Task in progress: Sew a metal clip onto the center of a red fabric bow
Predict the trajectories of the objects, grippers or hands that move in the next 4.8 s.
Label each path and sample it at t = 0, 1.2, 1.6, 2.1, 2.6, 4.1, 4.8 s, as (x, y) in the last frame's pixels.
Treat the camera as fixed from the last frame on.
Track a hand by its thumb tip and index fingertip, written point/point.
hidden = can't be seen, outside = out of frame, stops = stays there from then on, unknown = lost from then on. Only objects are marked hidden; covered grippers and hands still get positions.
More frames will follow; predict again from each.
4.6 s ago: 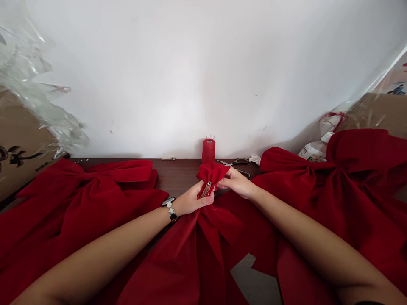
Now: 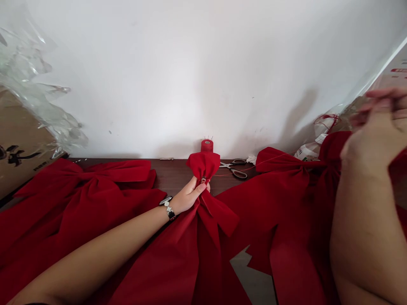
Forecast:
needle with red thread: (356, 114) (218, 174) (218, 174) (218, 175) (218, 175) (216, 175) (217, 166)
right hand: (363, 100)/(350, 99) (210, 178)/(216, 181) (211, 179)/(216, 182) (210, 178)/(216, 182) (211, 179)/(215, 183) (217, 176)/(214, 180) (226, 163)/(224, 168)

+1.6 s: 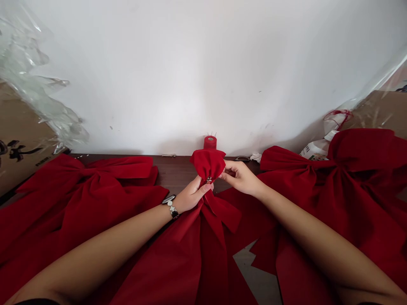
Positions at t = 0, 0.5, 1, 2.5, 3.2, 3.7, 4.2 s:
metal clip: (209, 181) (209, 181) (209, 181) (210, 179) (210, 176) (204, 172) (204, 174)
needle with red thread: (222, 172) (222, 172) (222, 173) (220, 172) (222, 163) (235, 163) (254, 163)
left hand: (211, 183)/(212, 183) (210, 182)/(212, 183) (211, 183)/(212, 184) (211, 181)/(214, 180) (212, 179)/(211, 186) (206, 174)/(209, 184) (206, 174)/(209, 182)
right hand: (214, 177)/(219, 179) (214, 176)/(220, 179) (215, 177)/(219, 181) (221, 173)/(218, 177) (231, 160)/(230, 166) unknown

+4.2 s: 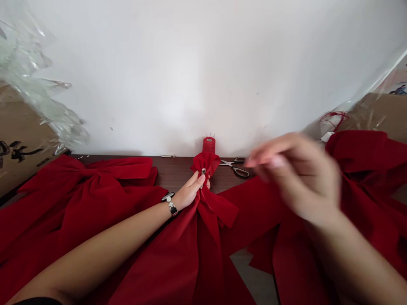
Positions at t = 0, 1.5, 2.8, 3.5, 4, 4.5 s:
needle with red thread: (249, 164) (206, 177) (206, 179) (205, 182) stops
left hand: (204, 174)/(207, 183) (200, 173)/(207, 166) (204, 179)/(208, 172) (206, 182)/(210, 169) stops
right hand: (249, 162)/(241, 167) (211, 179)/(209, 182) (208, 182)/(211, 185) (206, 185)/(209, 188) (207, 184)/(210, 187) (206, 184)/(212, 176)

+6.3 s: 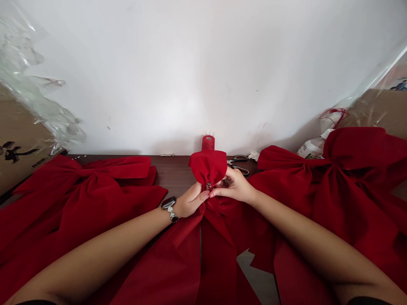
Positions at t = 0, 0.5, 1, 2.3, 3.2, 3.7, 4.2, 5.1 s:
red fabric bow: (206, 208) (204, 208) (202, 205) (202, 204) (201, 203) (199, 202) (202, 202) (203, 203)
metal clip: (209, 186) (209, 188) (207, 181) (208, 178) (205, 180) (201, 175) (205, 179) (206, 181)
needle with red thread: hidden hidden (226, 158) hidden hidden (334, 102) (219, 170) (216, 176)
left hand: (209, 191)/(218, 179) (211, 186)/(219, 191) (208, 180)/(213, 187) (209, 180)/(210, 187) (206, 179)/(210, 185) (203, 178)/(207, 183) (207, 181)/(209, 182) (210, 184)/(211, 182)
right hand: (211, 197)/(215, 182) (219, 180)/(223, 185) (226, 155)/(228, 159) unknown

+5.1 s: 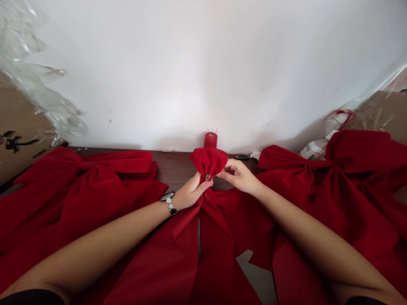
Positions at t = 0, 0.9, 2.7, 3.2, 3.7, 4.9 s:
metal clip: (207, 178) (208, 178) (208, 173) (204, 173) (202, 170) (202, 173)
needle with red thread: (218, 174) (217, 175) (244, 153) (271, 158) (319, 166) (205, 177)
left hand: (211, 181)/(212, 179) (210, 181)/(212, 179) (209, 175)/(211, 181) (205, 173)/(209, 181) (202, 169)/(207, 174) (203, 171)/(208, 162)
right hand: (213, 175)/(215, 176) (215, 173)/(214, 175) (254, 139)/(252, 144) unknown

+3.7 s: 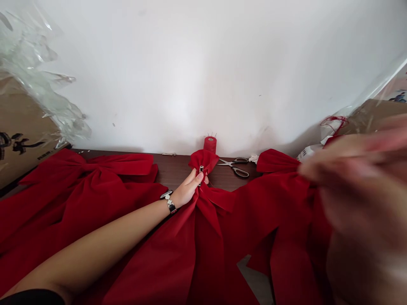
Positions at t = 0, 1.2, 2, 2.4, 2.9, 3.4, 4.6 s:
red fabric bow: (198, 198) (197, 201) (200, 202) (201, 203) (202, 204) stops
metal clip: (201, 173) (201, 176) (203, 178) (204, 181) (207, 185) stops
needle with red thread: (305, 169) (204, 179) (205, 187) (206, 188) (215, 181) (220, 180) (221, 179)
left hand: (202, 172)/(206, 177) (202, 174)/(208, 166) (202, 178)/(209, 173) (204, 181)/(213, 169) (205, 183)/(215, 177) (206, 182)/(215, 187) (208, 183)/(217, 185)
right hand: (308, 178)/(318, 165) (207, 185)/(201, 179) (206, 187)/(207, 188) (205, 188)/(211, 189) (214, 185)/(215, 175) (215, 176)/(218, 179) (215, 177)/(221, 179)

